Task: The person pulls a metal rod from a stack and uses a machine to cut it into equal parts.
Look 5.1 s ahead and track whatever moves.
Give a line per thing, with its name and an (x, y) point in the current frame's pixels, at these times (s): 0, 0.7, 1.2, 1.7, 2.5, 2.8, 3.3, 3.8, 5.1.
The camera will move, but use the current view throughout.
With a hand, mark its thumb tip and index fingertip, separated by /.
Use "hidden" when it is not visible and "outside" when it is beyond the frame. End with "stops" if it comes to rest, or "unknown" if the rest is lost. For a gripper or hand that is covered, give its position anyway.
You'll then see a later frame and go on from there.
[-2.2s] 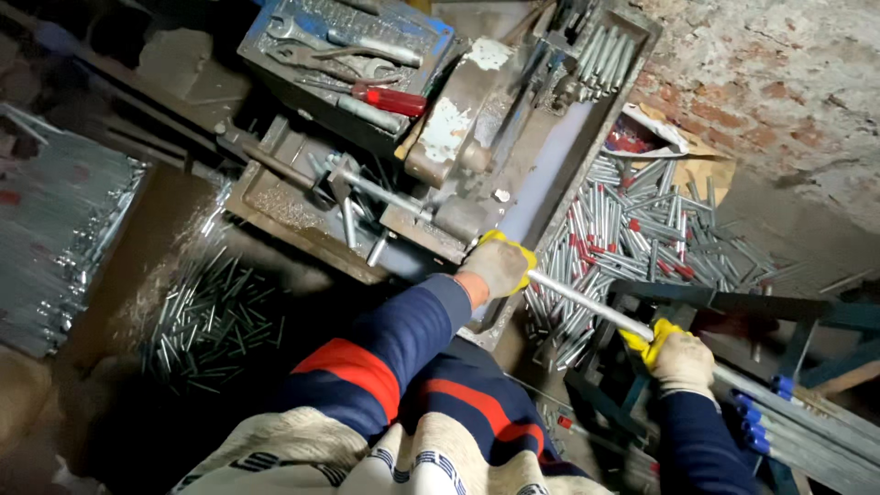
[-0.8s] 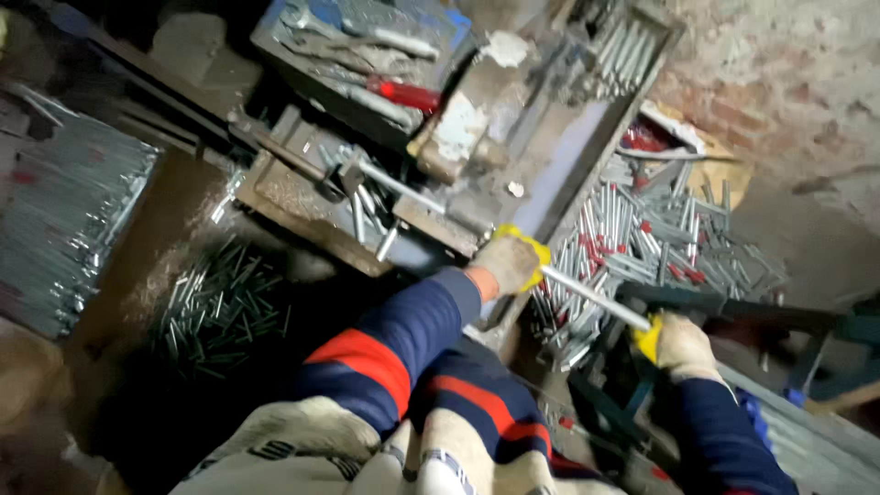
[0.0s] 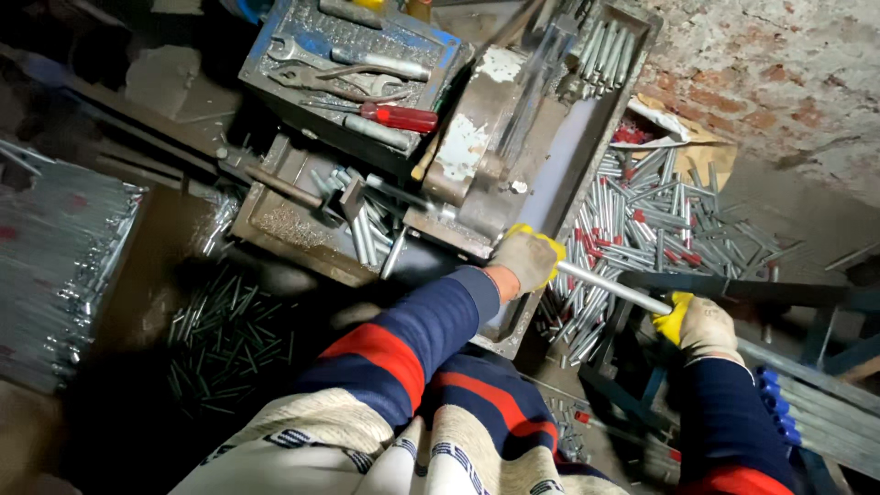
long silver metal rod: (622, 292) (626, 307) (630, 291) (631, 312) (624, 300) stops
right hand: (654, 314)/(663, 308) (659, 333)/(677, 333) (674, 329)/(686, 317) (691, 352)/(709, 342) (662, 324)/(665, 325) (661, 315)/(666, 313) (647, 331)/(671, 330) (669, 330)/(679, 323) (660, 320)/(656, 316)

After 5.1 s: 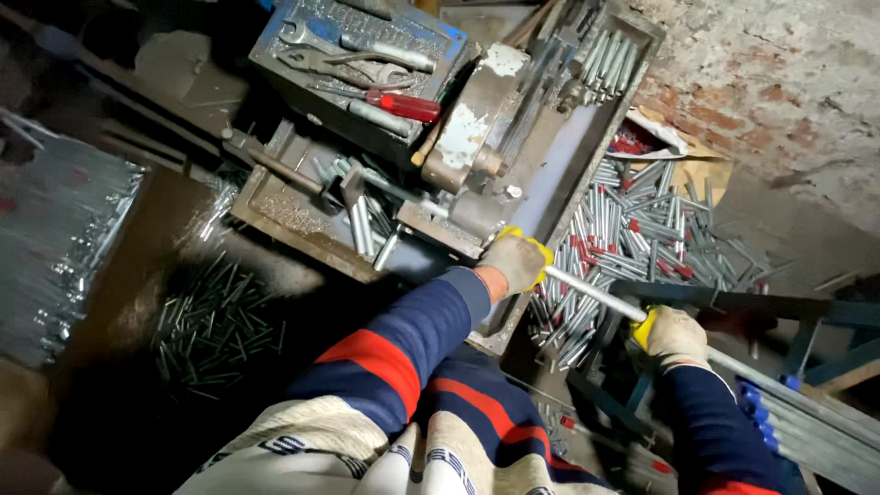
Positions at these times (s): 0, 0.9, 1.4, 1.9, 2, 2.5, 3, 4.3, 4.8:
long silver metal rod: (613, 302) (618, 307) (616, 303) (628, 303) (636, 311) (611, 307) (617, 305) (622, 302) (632, 320)
right hand: (645, 324)/(642, 321) (646, 329)/(666, 326) (654, 329)/(659, 331) (675, 340)/(690, 320) (698, 356)/(709, 339) (638, 333)/(642, 326) (647, 325)/(651, 324) (657, 339)/(672, 330) (685, 367)/(705, 354)

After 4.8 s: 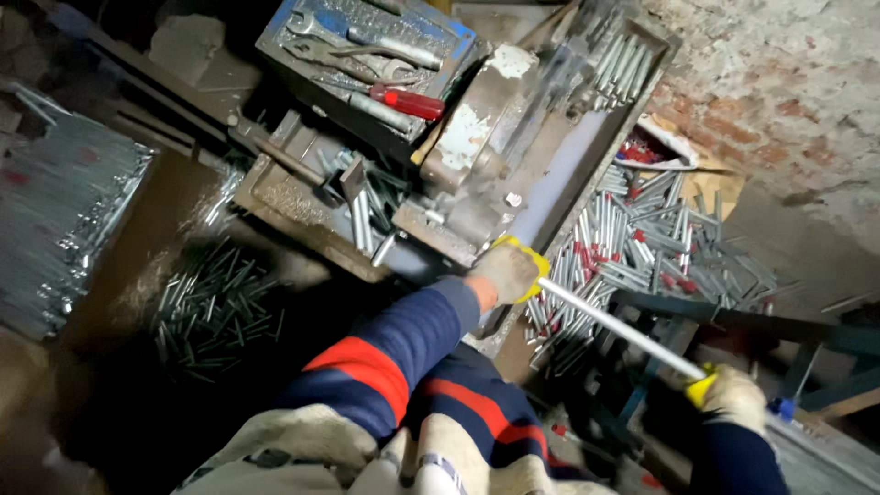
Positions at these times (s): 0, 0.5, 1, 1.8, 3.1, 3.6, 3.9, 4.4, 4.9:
long silver metal rod: (626, 333) (612, 317) (612, 314) (612, 326) (613, 316) (616, 319) (617, 309) (611, 328) (621, 315)
left hand: (536, 286)/(529, 281) (539, 278)/(532, 276) (543, 276)/(537, 275) (526, 278)/(525, 283) (540, 280)/(530, 273) (544, 275)/(539, 276) (541, 268)/(534, 273) (531, 286)/(522, 279) (545, 273)/(537, 269)
right hand: (677, 383)/(699, 372) (640, 339)/(644, 343) (641, 334)/(647, 335) (640, 361)/(660, 355) (639, 337)/(640, 335) (642, 337)/(647, 340) (636, 335)/(661, 325) (639, 349)/(649, 355) (660, 354)/(667, 339)

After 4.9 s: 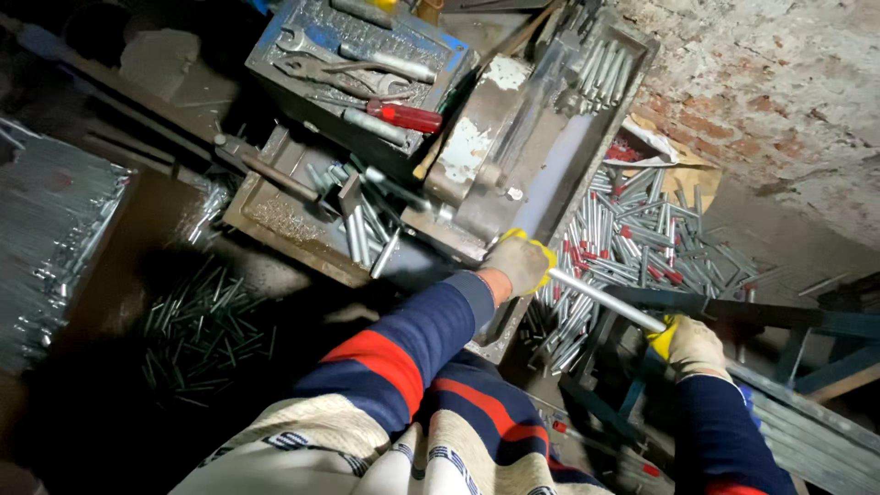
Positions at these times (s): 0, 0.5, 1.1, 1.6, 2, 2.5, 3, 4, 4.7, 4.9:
long silver metal rod: (622, 308) (632, 327) (617, 311) (617, 302) (615, 319) (621, 309) (637, 313) (621, 312) (618, 312) (614, 319)
right hand: (661, 344)/(667, 328) (683, 370)/(700, 357) (645, 335)/(650, 336) (643, 327)/(655, 322) (640, 342)/(664, 341) (653, 342)/(660, 340) (680, 347)/(688, 332) (641, 330)/(647, 327) (647, 336)/(666, 330) (647, 343)/(654, 343)

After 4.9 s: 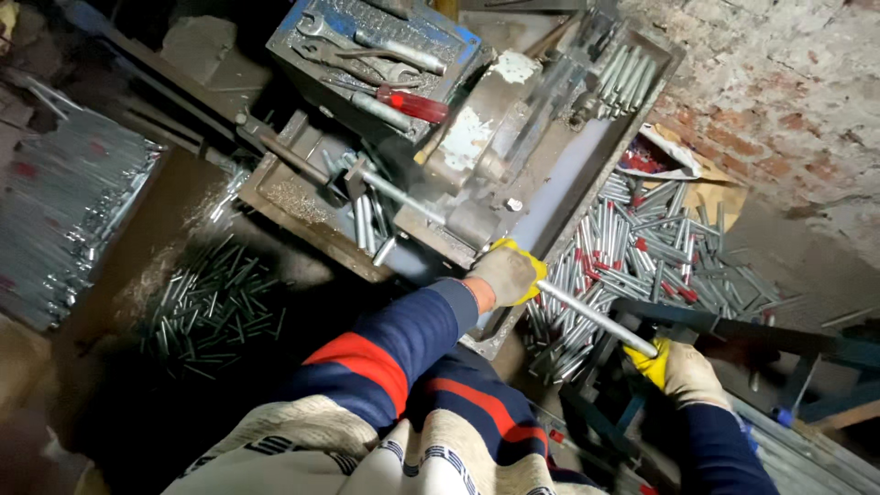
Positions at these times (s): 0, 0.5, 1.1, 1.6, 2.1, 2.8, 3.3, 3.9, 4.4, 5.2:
long silver metal rod: (613, 329) (625, 322) (630, 339) (615, 319) (617, 311) (612, 337) (626, 322) (634, 338) (618, 320) (623, 313)
left hand: (536, 284)/(526, 279) (549, 278)/(540, 271) (540, 288)/(532, 279) (541, 280)/(533, 275) (548, 276)/(541, 274) (534, 291)/(524, 283) (546, 276)/(540, 271) (536, 285)/(528, 281) (543, 277)/(535, 271) (545, 270)/(537, 266)
right hand: (645, 356)/(653, 357) (660, 350)/(668, 351) (674, 384)/(690, 375) (638, 345)/(643, 339) (642, 336)/(649, 337) (638, 357)/(647, 364) (661, 349)/(665, 347) (682, 388)/(701, 371) (640, 339)/(647, 339) (640, 336)/(666, 333)

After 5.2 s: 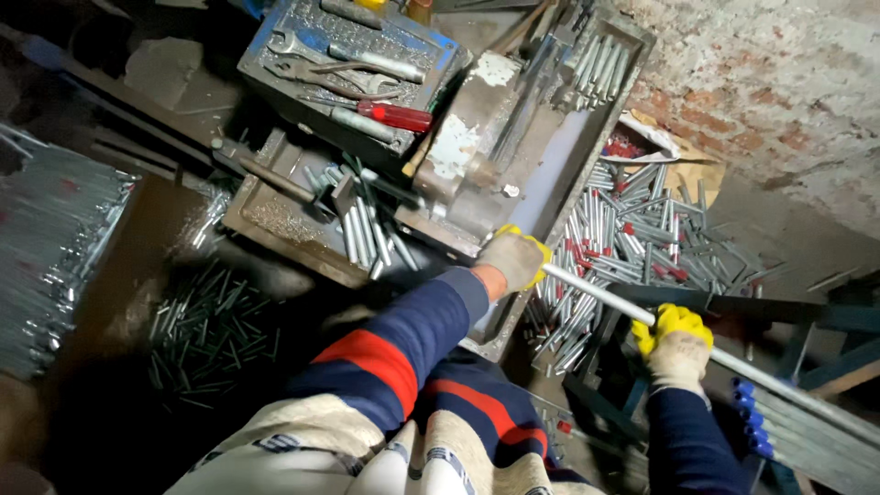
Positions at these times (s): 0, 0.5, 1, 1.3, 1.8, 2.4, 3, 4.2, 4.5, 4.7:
long silver metal rod: (619, 302) (617, 318) (624, 306) (636, 316) (609, 317) (615, 309) (616, 318) (634, 321) (609, 312) (613, 311)
right hand: (638, 324)/(663, 318) (632, 336)/(643, 341) (654, 327)/(663, 324) (682, 352)/(694, 337) (625, 330)/(630, 328) (636, 322)/(637, 321) (642, 341)/(660, 336) (693, 365)/(702, 350) (622, 324)/(629, 322) (633, 324)/(635, 325)

